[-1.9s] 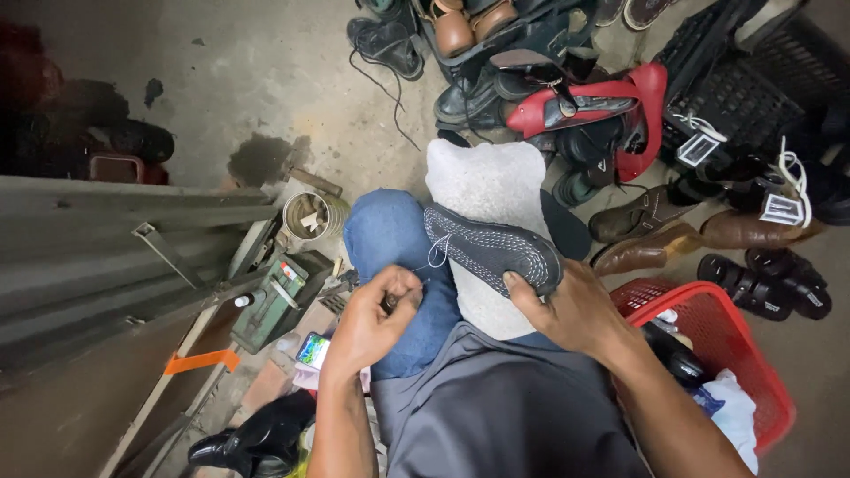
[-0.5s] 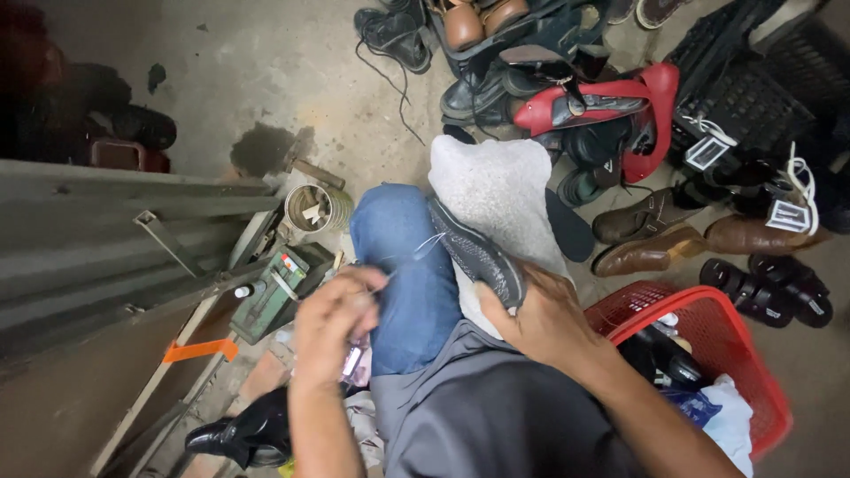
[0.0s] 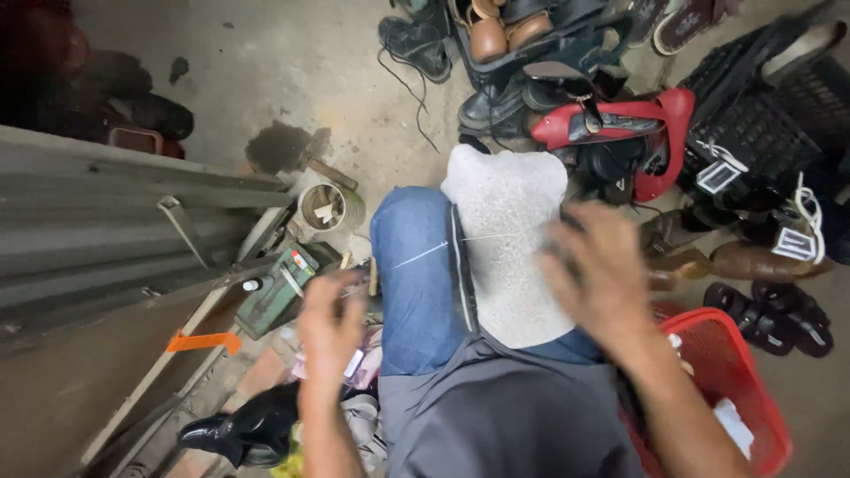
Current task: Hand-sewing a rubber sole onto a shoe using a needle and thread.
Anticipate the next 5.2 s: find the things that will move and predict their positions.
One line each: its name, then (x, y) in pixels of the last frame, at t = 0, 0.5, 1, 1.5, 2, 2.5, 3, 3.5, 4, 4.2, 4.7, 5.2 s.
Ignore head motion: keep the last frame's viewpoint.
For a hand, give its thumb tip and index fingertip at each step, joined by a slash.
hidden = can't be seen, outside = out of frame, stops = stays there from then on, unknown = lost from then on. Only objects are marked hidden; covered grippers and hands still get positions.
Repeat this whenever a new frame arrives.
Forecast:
black rubber sole with white stitching: (462, 268) (462, 268) (475, 264) (488, 262) (547, 250) (546, 259) (543, 261) (539, 262) (490, 272) (449, 281) stops
sewing awl needle: (352, 288) (420, 273) (435, 277) (446, 279) (411, 240) (481, 263) (481, 258) (477, 255) (453, 249) (427, 258) stops
white sewing thread: (438, 247) (425, 255) (439, 274) (384, 282) (449, 250) (458, 233) (458, 233) (458, 233) (458, 233) (494, 234) (487, 239) (476, 245)
left hand: (356, 301)/(356, 277) (429, 282)/(436, 257) (443, 281)/(448, 277) (452, 279)/(456, 265) (407, 272)/(407, 245) (463, 295)/(478, 268) (461, 284)/(479, 263) (461, 281)/(484, 265) (438, 264)/(462, 259) (416, 260)/(438, 258) (434, 255)/(439, 264) (438, 266)/(430, 270)
right hand: (543, 258)/(550, 226) (518, 260)/(497, 290) (508, 326)/(499, 288) (485, 322)/(491, 282) (570, 274)/(570, 271) (572, 281)/(567, 277) (565, 284)/(563, 278) (555, 287)/(559, 276) (482, 304)/(498, 267) (449, 367)/(464, 275) (475, 259)/(474, 257) (473, 267)/(460, 245)

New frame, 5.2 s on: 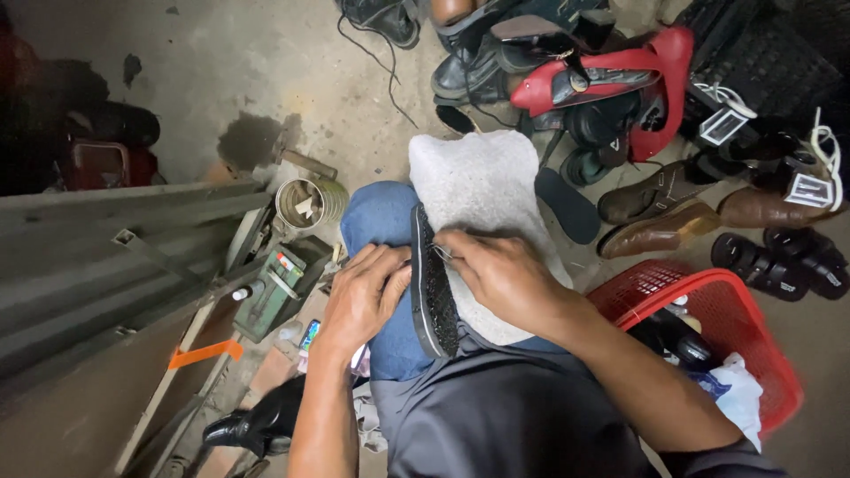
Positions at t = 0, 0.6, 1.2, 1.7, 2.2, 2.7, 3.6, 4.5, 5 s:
black rubber sole with white stitching: (433, 281) (440, 281) (478, 260) (488, 252) (480, 252) (435, 273) (459, 261) (488, 248) (523, 241)
sewing awl needle: (405, 263) (390, 281) (422, 266) (411, 271) (412, 275) (272, 325) (427, 271) (436, 270) (456, 252)
white sewing thread: (441, 252) (391, 263) (420, 256) (421, 257) (423, 247) (399, 253) (416, 255) (379, 270) (400, 261)
left hand: (417, 266)/(410, 269) (427, 297)/(394, 289) (435, 270)/(430, 258) (414, 263)/(408, 282) (427, 276)/(427, 276) (285, 321)/(279, 323) (433, 273)/(442, 258) (446, 271)/(449, 254) (449, 282)/(463, 256)
right hand: (455, 260)/(438, 239) (494, 291)/(492, 313) (476, 295)/(468, 236) (494, 278)/(525, 293) (488, 277)/(531, 312) (613, 187)/(632, 156) (496, 347)/(480, 243) (498, 292)/(510, 276) (557, 260)/(557, 252)

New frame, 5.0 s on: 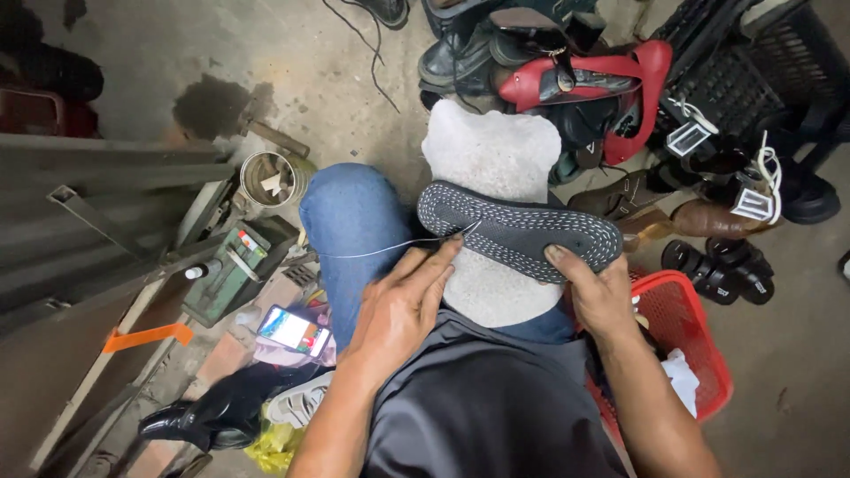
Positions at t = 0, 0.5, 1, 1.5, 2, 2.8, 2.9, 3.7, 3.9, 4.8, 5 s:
black rubber sole with white stitching: (519, 232) (520, 233) (505, 245) (434, 269) (435, 273) (431, 277) (431, 277) (466, 251) (471, 246) (430, 257) (430, 257)
sewing awl needle: (458, 239) (461, 238) (442, 244) (407, 244) (406, 247) (336, 277) (334, 280) (406, 279) (419, 275) (264, 313) (230, 317)
white sewing thread: (398, 246) (398, 246) (398, 246) (398, 246) (446, 255) (430, 249) (433, 248) (422, 252) (423, 253) (392, 240) (404, 239)
left hand: (450, 271)/(465, 244) (448, 269)/(469, 245) (419, 270)/(450, 254) (386, 253)/(415, 247) (409, 246)/(412, 254) (380, 284)/(335, 295) (377, 288)/(328, 299) (425, 279)/(423, 295) (435, 276)/(421, 313) (258, 317)/(262, 324) (242, 309)/(224, 307)
right hand: (552, 253)/(552, 245) (550, 257)/(549, 249) (518, 282)/(520, 273) (487, 328)/(481, 276) (458, 267)/(458, 266) (475, 252)/(458, 229) (477, 256)/(462, 252) (470, 289)/(476, 229) (480, 281)/(489, 267) (543, 276)/(534, 253) (571, 205)/(594, 166)

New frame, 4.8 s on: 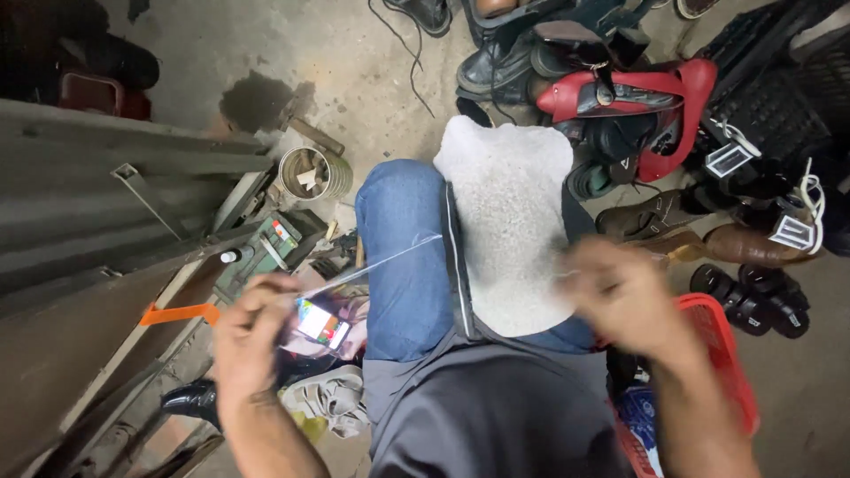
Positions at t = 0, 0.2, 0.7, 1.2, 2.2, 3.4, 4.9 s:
black rubber sole with white stitching: (458, 262) (458, 262) (458, 262) (458, 262) (514, 238) (543, 236) (379, 367)
sewing awl needle: (294, 300) (261, 301) (423, 263) (426, 267) (438, 248) (482, 239) hidden
white sewing thread: (422, 242) (434, 242) (433, 234) (375, 212) (350, 212) (378, 257) (407, 278)
left hand: (288, 304)/(291, 310) (273, 295)/(256, 292) (425, 274)/(435, 255) (429, 276)/(443, 256) (424, 275)/(434, 231) (465, 268)/(489, 251) (373, 334)/(365, 333)
right hand: (569, 292)/(561, 268) (603, 223)/(631, 186) (510, 256)/(485, 251) (501, 348)/(495, 249) (532, 268)/(537, 265) (558, 259)/(555, 252) (490, 306)/(489, 254)

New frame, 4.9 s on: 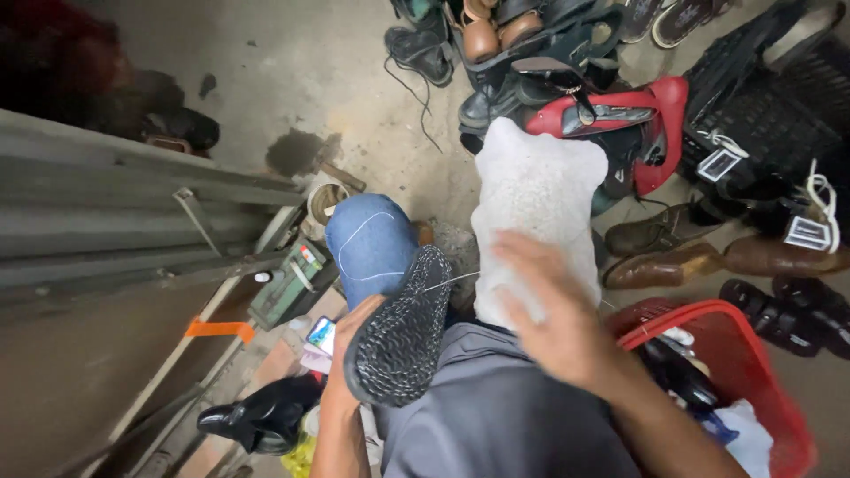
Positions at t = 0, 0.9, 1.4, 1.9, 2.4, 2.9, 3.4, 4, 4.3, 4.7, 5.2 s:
black rubber sole with white stitching: (401, 328) (368, 394) (356, 306) (417, 219) (423, 205) (423, 205) (472, 227) (472, 231) (476, 235) (482, 242) (473, 253)
sewing awl needle: hidden (391, 333) hidden hidden hidden (425, 271) (443, 253) (451, 255) (445, 265) (326, 339) (445, 267)
white sewing thread: (432, 285) (422, 321) (400, 264) (391, 213) (410, 253) (415, 217) (402, 212) (402, 220) (394, 216) (397, 254) (416, 228)
left hand: (402, 335)/(395, 333) (387, 345)/(393, 334) (382, 282)/(385, 273) (412, 242)/(415, 239) (429, 260)/(397, 276) (448, 271)/(427, 279) (449, 258)/(443, 251) (451, 249)/(450, 255) (453, 269)/(457, 269) (333, 335)/(329, 344) (447, 271)/(452, 260)
right hand: (502, 300)/(495, 251) (440, 340)/(425, 314) (439, 279)/(420, 264) (457, 246)/(447, 243) (481, 250)/(469, 239) (525, 233)/(508, 249) (493, 245)/(491, 243) (492, 242)/(514, 273) (492, 249)/(516, 275) (530, 284)/(542, 261) (521, 273)/(500, 232)

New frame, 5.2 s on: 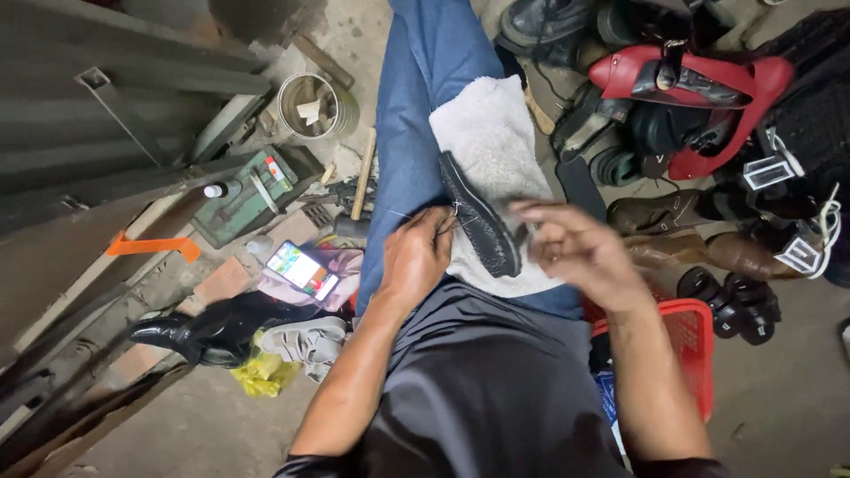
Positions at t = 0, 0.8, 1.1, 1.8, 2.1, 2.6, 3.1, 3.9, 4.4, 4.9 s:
black rubber sole with white stitching: (479, 215) (514, 200) (532, 202) (530, 205) (530, 205) (526, 209) (523, 208) (492, 225) (435, 229) (454, 214)
sewing awl needle: (445, 223) (474, 206) (482, 206) (494, 208) (494, 208) (484, 212) (484, 211) (464, 218) (421, 211) (431, 207)
white sewing thread: (449, 210) (415, 213) (468, 189) (468, 189) (468, 189) (468, 189) (468, 189) (468, 189) (484, 205) hidden
left hand: (448, 229)/(454, 216) (474, 225)/(474, 215) (472, 238)/(486, 217) (477, 235)/(501, 216) (476, 237)/(502, 216) (462, 240)/(485, 223) (465, 239)/(488, 222) (434, 244)/(469, 228) (408, 221)/(428, 215) (429, 209)/(428, 214)
right hand: (543, 271)/(527, 213) (539, 216)/(547, 229) (573, 220)/(572, 230) (567, 222)/(564, 243) (565, 227)/(563, 246) (552, 236)/(549, 238) (550, 229)/(550, 232) (503, 260)/(508, 235) (546, 206)/(552, 212) (493, 227)/(481, 223)

